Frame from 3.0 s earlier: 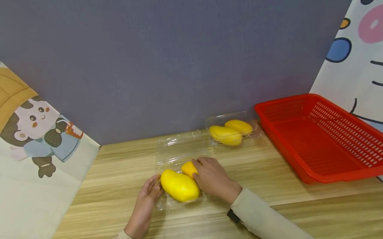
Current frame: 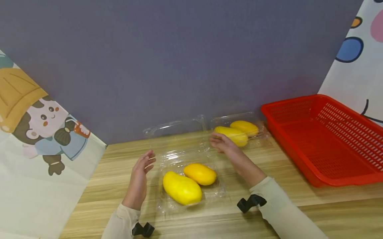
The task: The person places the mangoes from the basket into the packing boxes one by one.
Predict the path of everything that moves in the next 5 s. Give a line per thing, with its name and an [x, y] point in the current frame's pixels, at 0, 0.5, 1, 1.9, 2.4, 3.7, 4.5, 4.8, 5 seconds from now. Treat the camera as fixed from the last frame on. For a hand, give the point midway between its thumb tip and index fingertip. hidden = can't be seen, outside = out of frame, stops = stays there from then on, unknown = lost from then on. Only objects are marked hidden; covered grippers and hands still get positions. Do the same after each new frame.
clear plastic clamshell box: [188, 170] [188, 170] [187, 165] [192, 170] [191, 169] [190, 164] [189, 160] stops
small orange-yellow mango: [200, 174] [200, 174] [199, 167] [200, 162] [201, 163] [200, 157] stops
large yellow mango: [182, 189] [182, 189] [182, 181] [184, 175] [184, 176] [183, 169] stops
left hand: [150, 154] [149, 152] [148, 153] [159, 166] [162, 178] [167, 185] stops
right hand: [214, 138] [213, 138] [217, 136] [219, 148] [221, 163] [221, 174] stops

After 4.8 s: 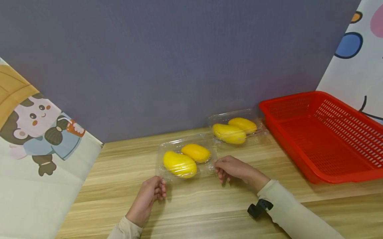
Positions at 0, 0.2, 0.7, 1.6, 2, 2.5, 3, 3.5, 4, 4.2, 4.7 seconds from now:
clear plastic clamshell box: [187, 159] [187, 159] [187, 159] [187, 158] [187, 159] [187, 160] [186, 159] [186, 159] [184, 154] [185, 151] [184, 145]
small orange-yellow mango: [196, 153] [196, 153] [196, 153] [196, 152] [196, 153] [196, 154] [195, 153] [195, 153] [193, 149] [194, 146] [193, 140]
large yellow mango: [180, 165] [180, 165] [179, 165] [180, 164] [180, 164] [180, 166] [179, 165] [179, 164] [178, 160] [178, 157] [178, 150]
left hand: [165, 183] [165, 183] [164, 183] [164, 182] [163, 181] [162, 184] [159, 176] [181, 180] [176, 174] [175, 171] [175, 164]
right hand: [217, 170] [217, 171] [218, 171] [216, 170] [216, 170] [217, 171] [210, 161] [202, 173] [201, 168] [200, 164] [199, 157]

